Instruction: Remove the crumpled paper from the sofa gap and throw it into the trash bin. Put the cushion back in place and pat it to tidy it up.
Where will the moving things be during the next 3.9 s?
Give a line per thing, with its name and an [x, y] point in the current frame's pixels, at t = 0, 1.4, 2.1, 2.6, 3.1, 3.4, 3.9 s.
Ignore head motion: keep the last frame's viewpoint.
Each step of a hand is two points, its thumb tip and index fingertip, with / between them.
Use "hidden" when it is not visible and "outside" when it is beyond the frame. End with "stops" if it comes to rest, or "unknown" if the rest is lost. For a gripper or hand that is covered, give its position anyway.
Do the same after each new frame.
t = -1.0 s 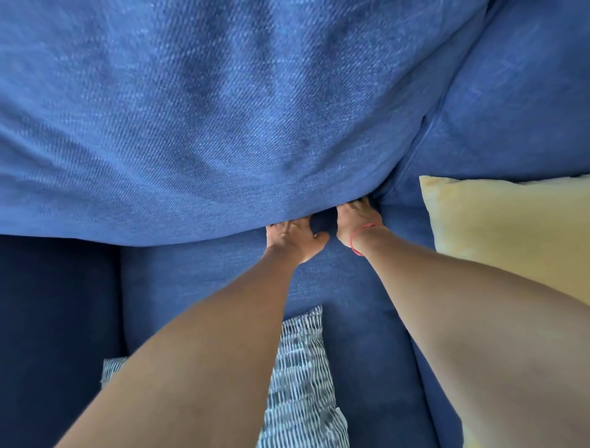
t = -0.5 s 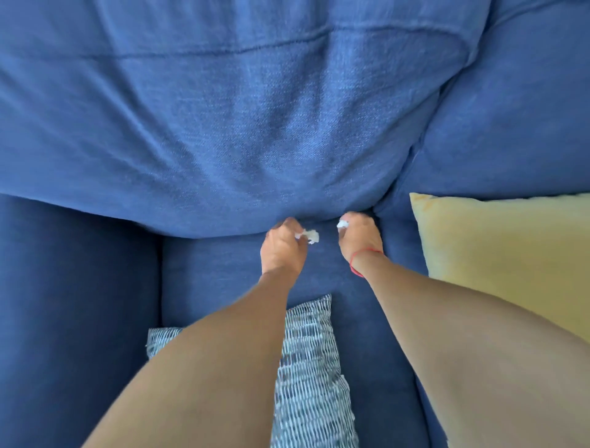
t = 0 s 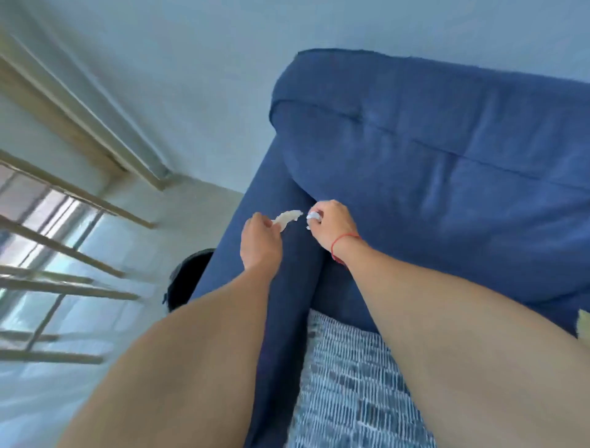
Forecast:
crumpled white paper: [288, 219] [167, 296] hidden hidden hidden hidden hidden
small crumpled white paper ball: [313, 218] [180, 297] hidden hidden hidden hidden hidden
blue and white patterned cushion: [369, 402] [369, 402] [369, 402] [369, 402] [368, 414] [370, 393] [399, 287]
left hand: [272, 223]/[271, 225] [151, 285]/[157, 287] [274, 311]/[283, 314] [346, 375]/[321, 350] [365, 390]/[315, 363] [357, 371]/[330, 346] [377, 302]/[348, 279]
right hand: [317, 216]/[310, 220] [175, 269]/[177, 257] [325, 296]/[327, 281] [412, 374]/[429, 371] [424, 381]/[457, 419] [428, 383]/[451, 396] [464, 331]/[492, 326]

